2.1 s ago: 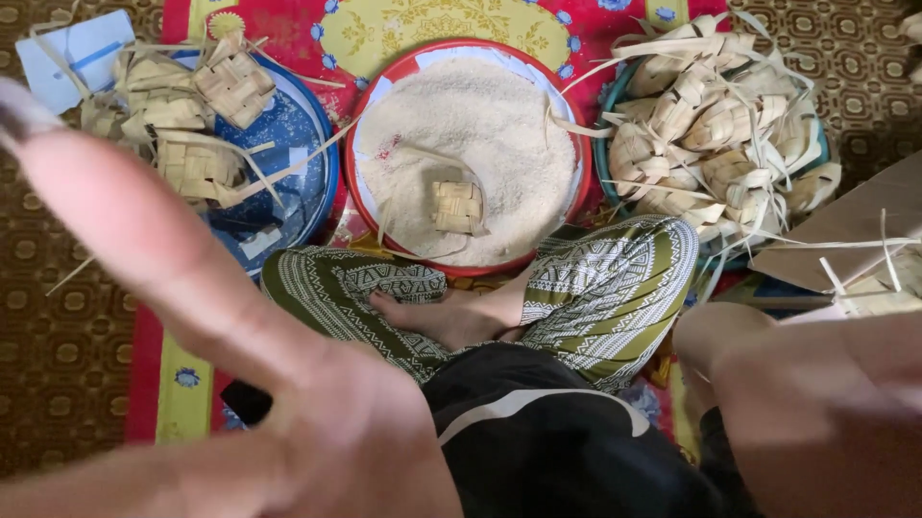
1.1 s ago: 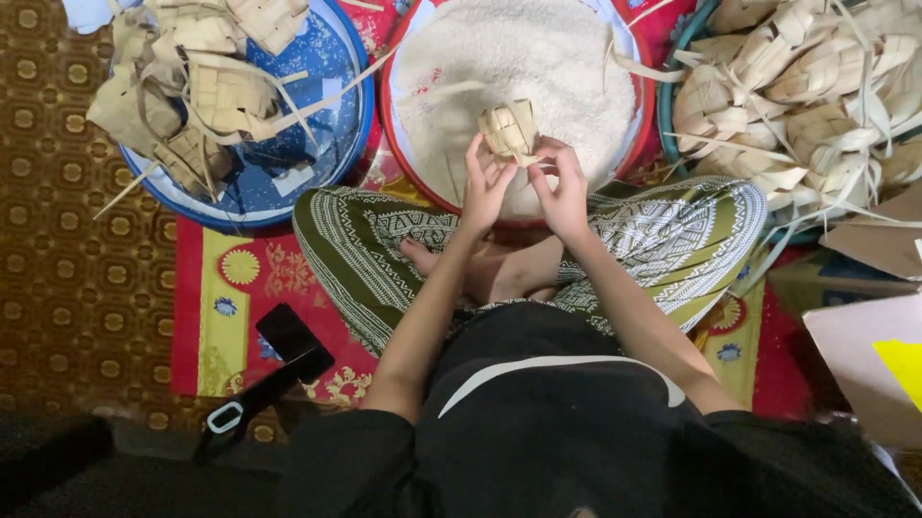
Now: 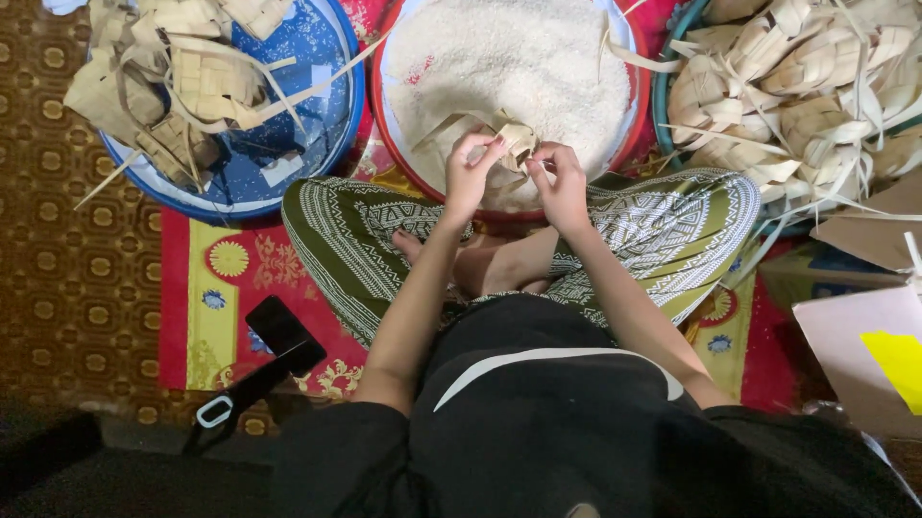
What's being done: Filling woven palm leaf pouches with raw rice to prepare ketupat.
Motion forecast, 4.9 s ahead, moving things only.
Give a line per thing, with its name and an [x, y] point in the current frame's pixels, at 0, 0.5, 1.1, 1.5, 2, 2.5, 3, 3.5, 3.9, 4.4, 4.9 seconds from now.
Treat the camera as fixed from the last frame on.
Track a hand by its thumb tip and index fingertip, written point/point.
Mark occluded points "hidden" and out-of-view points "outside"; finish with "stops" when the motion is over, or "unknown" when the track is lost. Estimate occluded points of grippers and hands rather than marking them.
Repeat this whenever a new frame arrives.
left hand: [507, 141]/[499, 142] [485, 147]/[468, 135] [499, 153]/[483, 111] [487, 142]/[477, 114] [495, 141]/[489, 128] [501, 138]/[493, 132] [525, 152]/[524, 125] [530, 157]/[523, 130] [532, 153]/[520, 123] [534, 156]/[523, 126] [529, 150]/[529, 123]
right hand: [529, 159]/[536, 157] [507, 175]/[521, 163] [509, 171]/[522, 162] [508, 173]/[518, 155] [505, 179]/[503, 160] [502, 176]/[509, 159] [513, 193]/[522, 150] [495, 230]/[511, 165] [514, 212]/[520, 174] [544, 122]/[551, 111] [549, 129]/[546, 120]

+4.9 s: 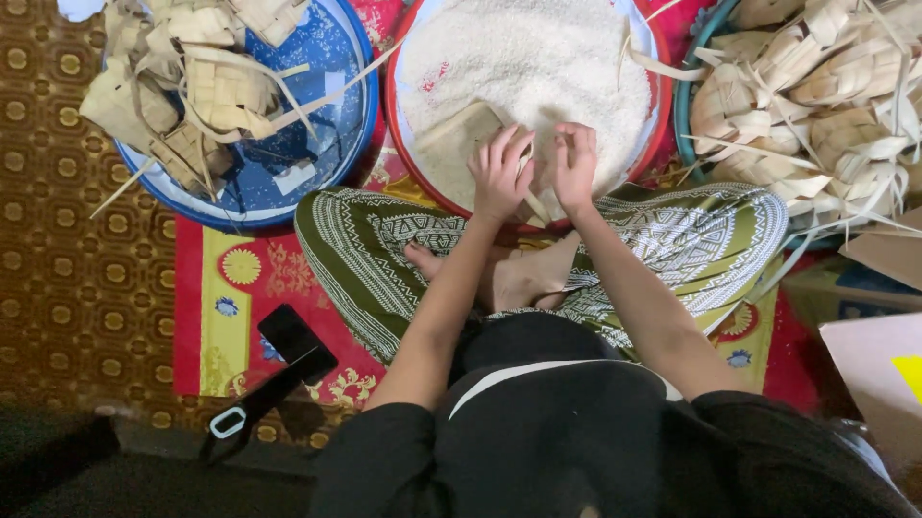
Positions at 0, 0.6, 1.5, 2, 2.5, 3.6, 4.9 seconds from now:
woven palm leaf pouch: [517, 157] [535, 130] [533, 128] [533, 124] [532, 130] stops
left hand: [536, 157]/[535, 129] [531, 135]/[520, 101] [537, 144]/[528, 129] [528, 153]/[524, 129] [522, 157]/[517, 131] [514, 167]/[507, 149] [519, 172]/[512, 150]
right hand: [556, 135]/[552, 126] [541, 138]/[543, 96] [544, 121]/[552, 101] [521, 130]/[521, 114] [518, 133]/[522, 105] [512, 145]/[523, 111] [510, 145]/[518, 116]

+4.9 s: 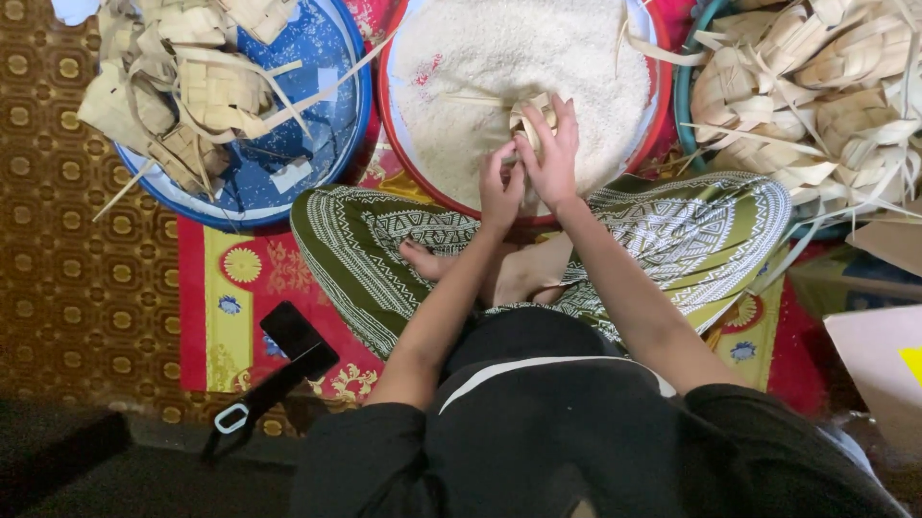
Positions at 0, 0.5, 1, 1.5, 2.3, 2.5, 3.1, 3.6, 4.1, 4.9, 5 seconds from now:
left hand: [524, 163]/[516, 140] [526, 163]/[519, 140] [489, 150]/[483, 137] [473, 136]/[470, 123] [474, 123]/[473, 118] [464, 119]/[477, 112] [479, 102]/[494, 92] [456, 118]/[463, 115] [457, 117]/[465, 112] [457, 107]/[474, 99] [463, 103]/[479, 89]
right hand: [514, 135]/[523, 105] [514, 137]/[536, 111] [513, 136]/[536, 116] [511, 139]/[532, 117] [510, 141]/[532, 116] [513, 139]/[534, 115] [521, 133]/[538, 111] [520, 133]/[536, 116] [515, 135]/[523, 108] [499, 149]/[520, 115] [500, 147]/[521, 115]

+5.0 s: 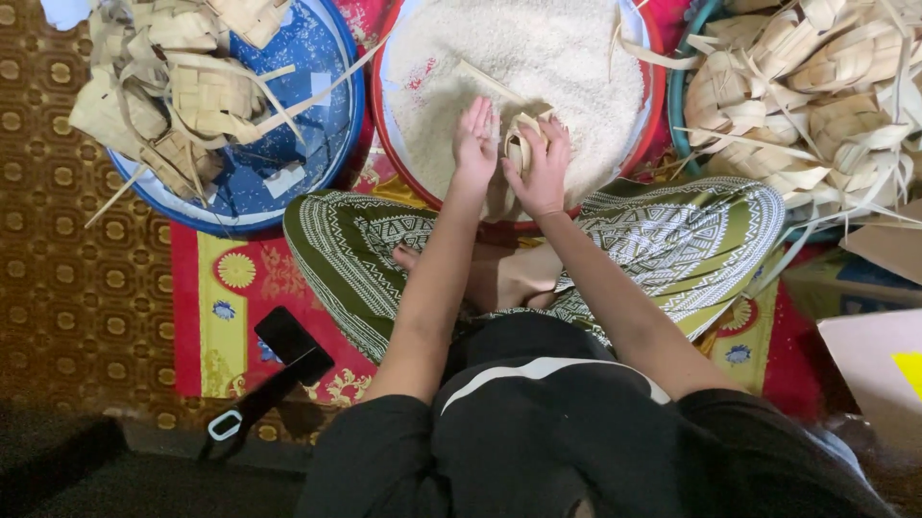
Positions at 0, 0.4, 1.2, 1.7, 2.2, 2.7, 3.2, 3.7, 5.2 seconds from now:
left hand: [460, 108]/[476, 93] [504, 97]/[524, 91] [489, 103]/[505, 93] [482, 121]/[485, 121] [473, 105]/[486, 99] [466, 116]/[472, 111] [474, 125]/[477, 102] [450, 93]/[460, 84] [455, 96]/[460, 93]

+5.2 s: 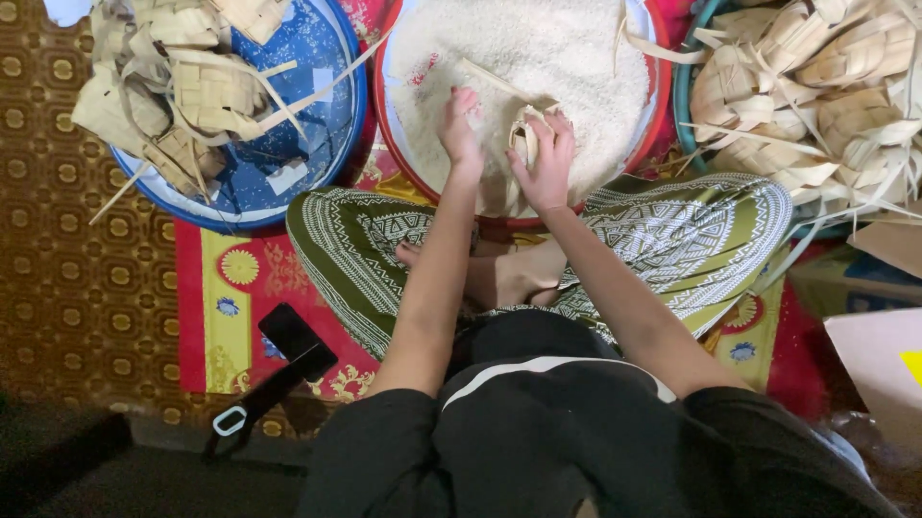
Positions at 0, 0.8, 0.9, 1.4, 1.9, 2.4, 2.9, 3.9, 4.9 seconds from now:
left hand: [460, 93]/[465, 89] [476, 161]/[470, 160] [462, 154]/[461, 155] [480, 130]/[480, 127] [481, 100]/[491, 95] [481, 125]/[482, 123] [478, 94]/[502, 94] [464, 112]/[479, 103] [503, 117]/[498, 104]

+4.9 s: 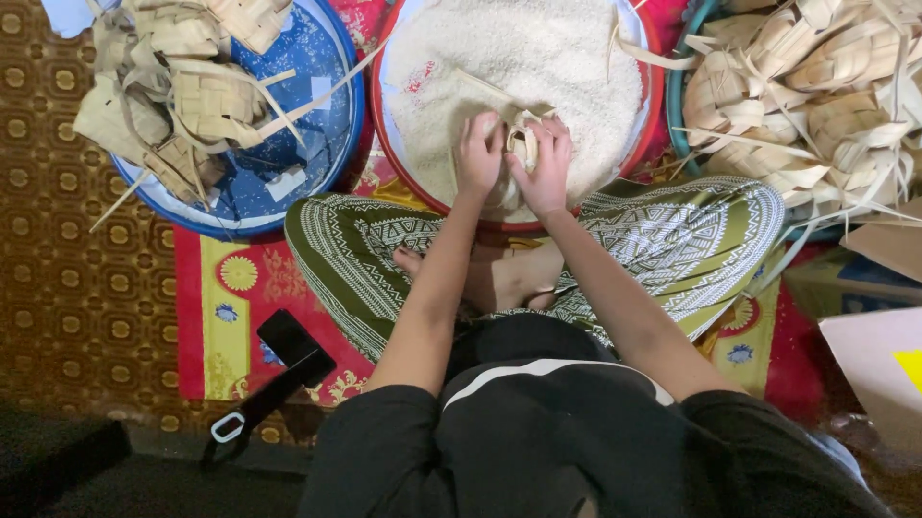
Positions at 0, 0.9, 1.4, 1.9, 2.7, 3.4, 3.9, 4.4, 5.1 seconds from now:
left hand: [500, 124]/[495, 112] [510, 94]/[531, 85] [495, 124]/[497, 126] [497, 83]/[517, 79] [495, 125]/[494, 120] [486, 87]/[517, 81] [421, 109]/[420, 107] [472, 97]/[489, 91] [492, 137]/[490, 131]

